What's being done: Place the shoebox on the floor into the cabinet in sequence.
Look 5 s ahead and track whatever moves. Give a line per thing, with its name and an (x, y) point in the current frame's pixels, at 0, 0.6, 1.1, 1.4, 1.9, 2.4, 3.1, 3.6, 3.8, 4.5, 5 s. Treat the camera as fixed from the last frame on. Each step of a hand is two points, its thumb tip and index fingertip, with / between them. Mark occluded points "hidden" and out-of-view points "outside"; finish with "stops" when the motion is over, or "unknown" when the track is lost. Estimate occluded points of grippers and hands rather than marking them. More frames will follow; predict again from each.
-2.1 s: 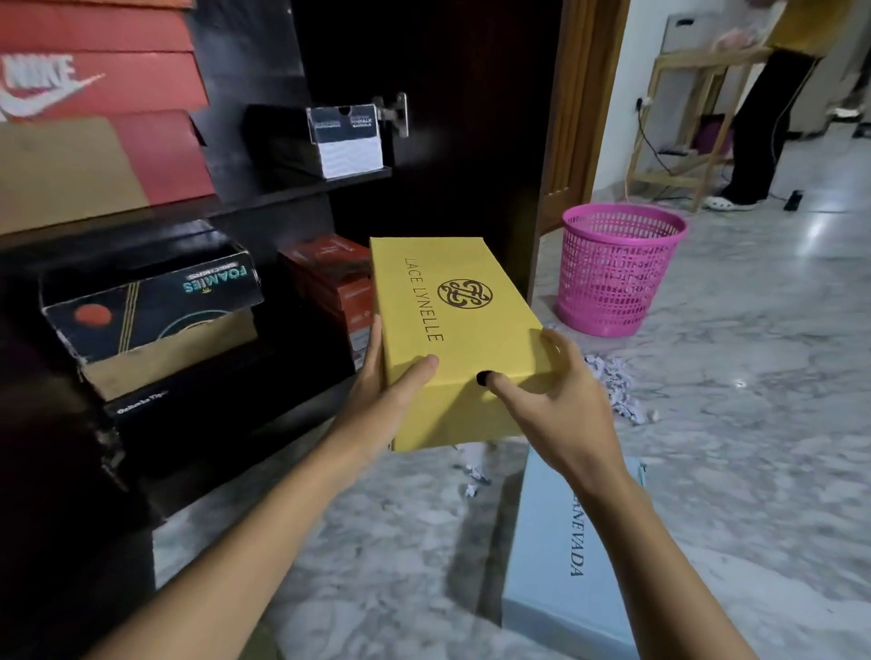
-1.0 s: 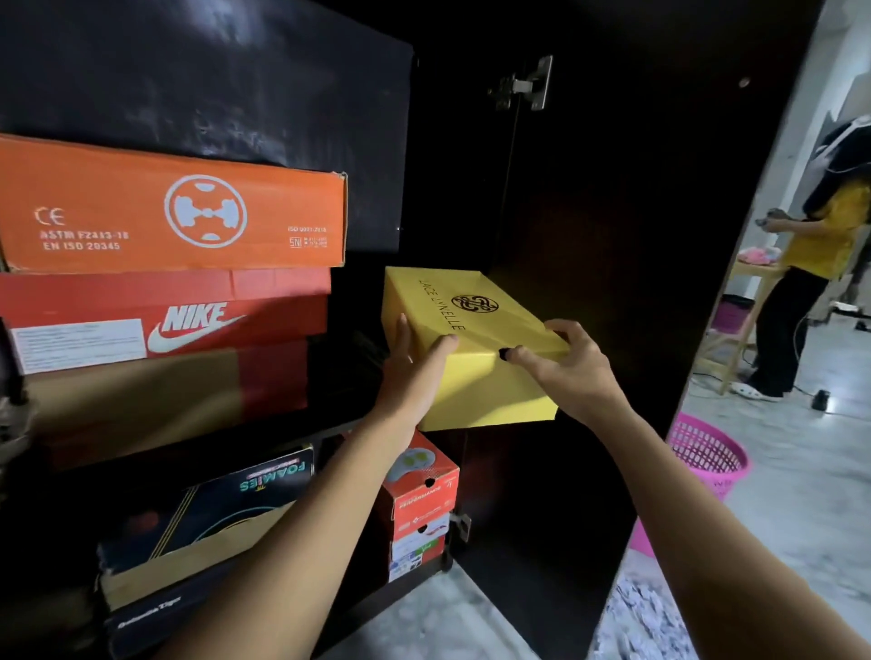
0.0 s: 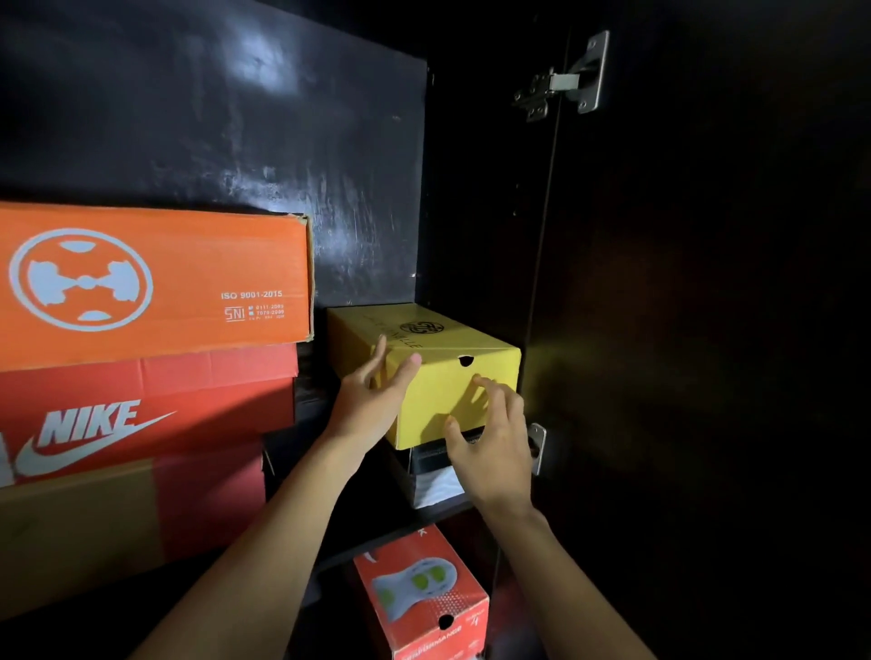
yellow shoebox: (429, 367) (423, 362) (405, 342) stops
light blue shoebox: outside outside outside outside outside outside outside outside outside (516, 392) (480, 332)
left hand: (421, 355)/(387, 333) (478, 478)/(451, 442) outside outside outside unknown
right hand: (449, 419)/(475, 375) (565, 525)/(570, 488) outside outside unknown

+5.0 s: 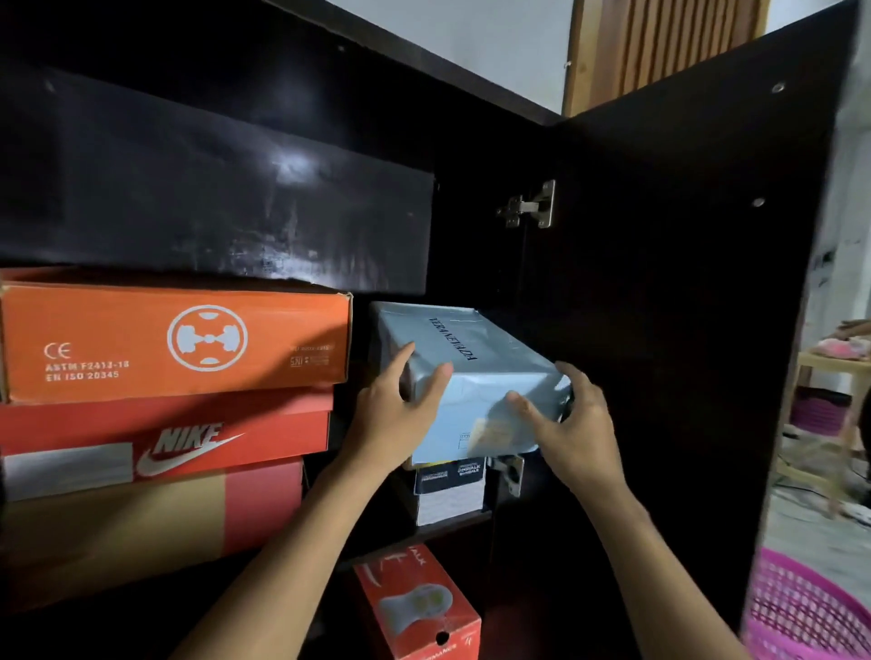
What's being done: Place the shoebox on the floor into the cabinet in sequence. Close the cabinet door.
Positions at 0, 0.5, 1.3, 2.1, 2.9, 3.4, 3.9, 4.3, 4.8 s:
light blue shoebox: (470, 378) (437, 348) (442, 347) (455, 370) hidden hidden hidden hidden hidden
dark right cabinet door: (674, 354) (674, 354) (674, 354) (566, 366) (443, 359) (440, 353) (453, 362) stops
left hand: (447, 367)/(416, 340) (424, 332)/(401, 316) (485, 343)/(441, 327) (621, 378)/(590, 300) (354, 324)/(346, 261) (340, 319)/(326, 269) (240, 303)/(226, 286) unknown
right hand: (511, 394)/(556, 361) (441, 388)/(462, 354) (548, 413)/(557, 386) (624, 447)/(642, 381) (338, 409)/(369, 344) (327, 412)/(356, 352) (248, 360)/(254, 342) outside unknown

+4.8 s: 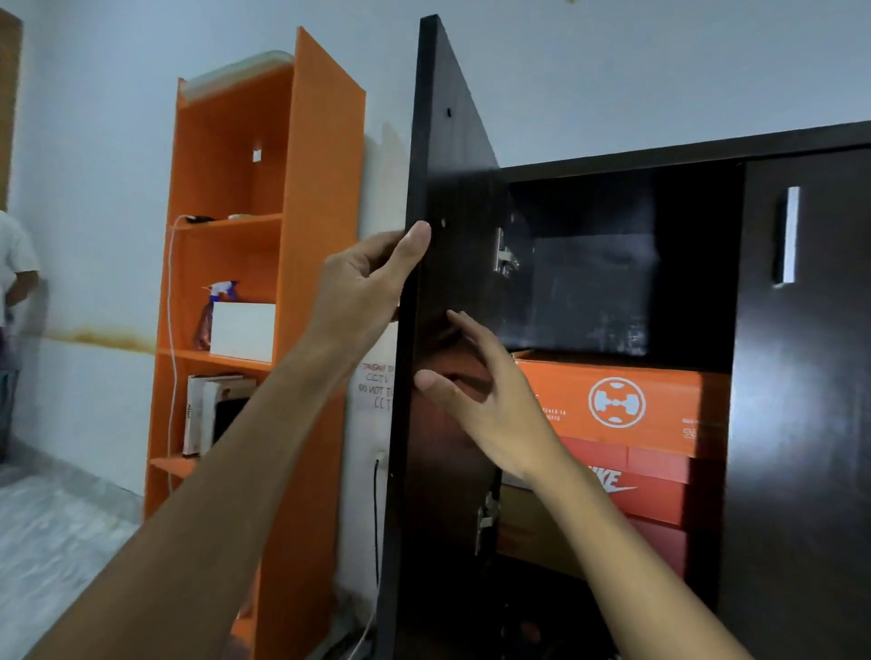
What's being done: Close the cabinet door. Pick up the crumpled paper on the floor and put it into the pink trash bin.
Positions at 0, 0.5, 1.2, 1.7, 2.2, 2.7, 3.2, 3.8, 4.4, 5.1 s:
dark left cabinet door: (442, 354) (584, 393) (576, 405) (571, 405) (574, 481) (574, 481) (574, 481) (574, 481) hidden hidden
left hand: (423, 229)/(441, 238) (664, 316)/(673, 257) (657, 387)/(659, 323) (659, 405)/(652, 349) outside outside unknown
right hand: (415, 374)/(445, 305) (673, 411)/(708, 331) (719, 397)/(739, 346) (736, 419)/(758, 375) outside unknown

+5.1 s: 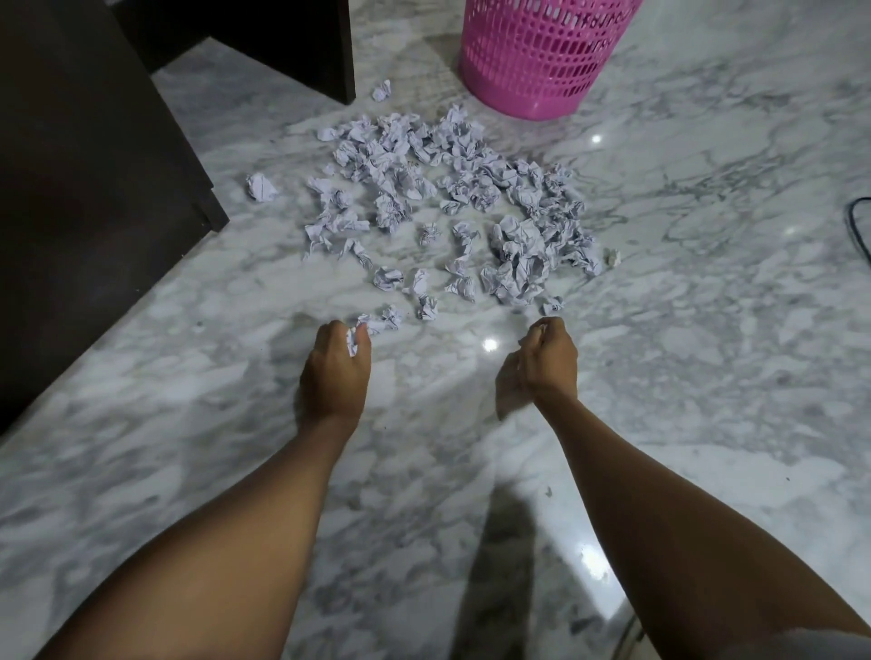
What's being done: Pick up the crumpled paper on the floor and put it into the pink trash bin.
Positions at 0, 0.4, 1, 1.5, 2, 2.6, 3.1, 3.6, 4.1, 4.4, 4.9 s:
handful of crumpled paper: (351, 340) (373, 301) (428, 293) (455, 274) (464, 259) (463, 258) (467, 259) (474, 266) stops
handful of crumpled paper: (544, 327) (530, 278) (531, 237) (551, 211) (547, 198) (555, 199) (556, 193) (556, 185) (647, 208) (619, 217) (583, 193)
left hand: (361, 328)/(346, 351) (388, 305)/(375, 315) (454, 306)/(424, 251) (471, 286)/(443, 259) (472, 258)/(464, 253) (465, 263)/(462, 240) (468, 264)/(465, 252) (492, 278)/(476, 262) (475, 264)/(472, 267) stops
right hand: (538, 331)/(531, 335) (549, 289)/(549, 286) (483, 283)/(511, 239) (478, 280)/(493, 251) (493, 255)/(492, 238) (498, 258)/(511, 223) (491, 255)/(492, 241) (490, 260)/(492, 230) (616, 233)/(627, 219) (577, 246)/(581, 239) (514, 249)/(528, 221)

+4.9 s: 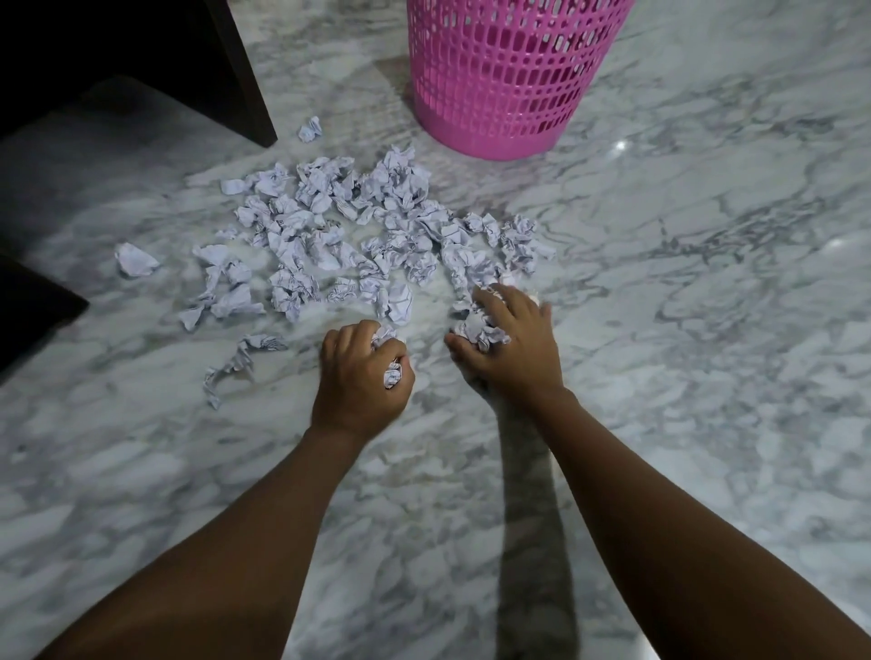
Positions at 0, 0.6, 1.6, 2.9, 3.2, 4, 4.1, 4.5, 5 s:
handful of crumpled paper: (388, 365) (387, 362) (376, 352) (438, 320) (430, 332) outside outside outside outside
handful of crumpled paper: (482, 327) (457, 325) (485, 365) (518, 280) (506, 290) outside outside outside outside
left hand: (396, 357)/(393, 358) (397, 345)/(387, 361) (390, 347)/(371, 376) (453, 314)/(432, 334) (444, 329)/(417, 348) outside outside outside outside
right hand: (450, 337)/(475, 294) (442, 324)/(449, 305) (464, 374)/(474, 352) (506, 283)/(520, 271) (502, 301)/(504, 283) outside outside outside outside

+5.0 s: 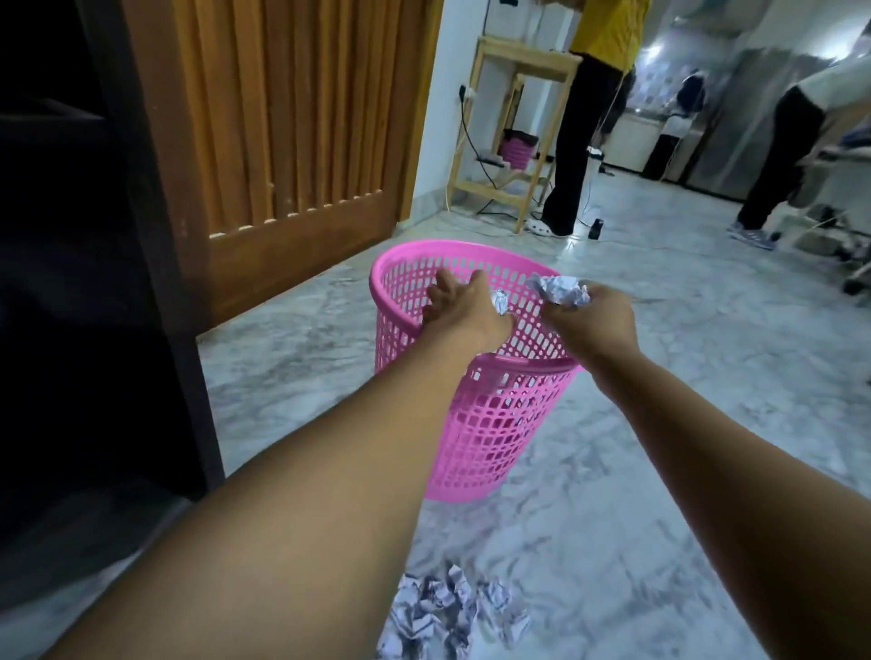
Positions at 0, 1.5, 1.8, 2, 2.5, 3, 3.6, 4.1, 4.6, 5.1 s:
bunch of crumpled paper: (442, 612) (442, 612) (442, 612) outside outside outside outside outside outside outside
left hand: (510, 320)/(481, 283) outside/(238, 639) outside outside outside/(199, 643) outside/(258, 620) outside outside/(277, 650) outside outside
right hand: (548, 311)/(550, 314) outside/(354, 643) outside/(381, 640) outside/(376, 647) (429, 652)/(466, 566) outside/(356, 639) outside outside outside outside/(322, 652)

